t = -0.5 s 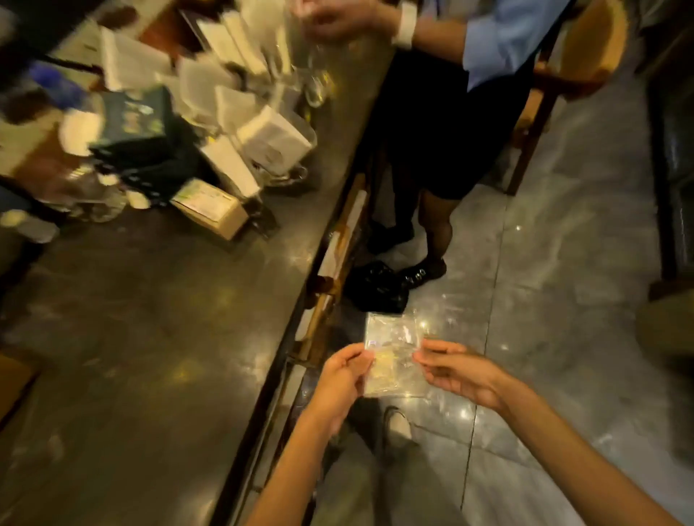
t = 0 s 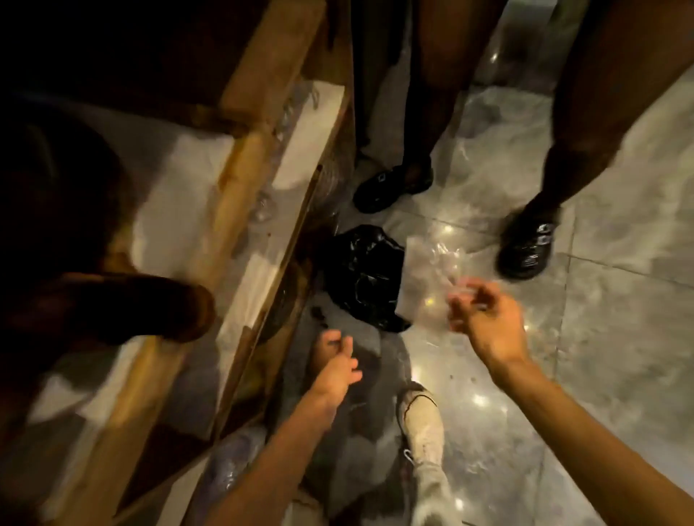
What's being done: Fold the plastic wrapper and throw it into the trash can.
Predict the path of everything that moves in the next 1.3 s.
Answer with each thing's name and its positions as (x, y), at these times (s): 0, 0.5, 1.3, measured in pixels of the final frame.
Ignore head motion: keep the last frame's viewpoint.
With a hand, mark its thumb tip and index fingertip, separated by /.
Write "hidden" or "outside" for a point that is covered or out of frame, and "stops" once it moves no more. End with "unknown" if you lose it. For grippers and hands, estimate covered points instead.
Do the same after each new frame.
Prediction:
clear plastic wrapper: (432, 284) (383, 276) hidden
left hand: (350, 340)/(349, 335) (358, 285)/(356, 283) (366, 290)/(351, 285)
right hand: (451, 299)/(449, 288) (398, 286)/(394, 269) (372, 292)/(381, 259)

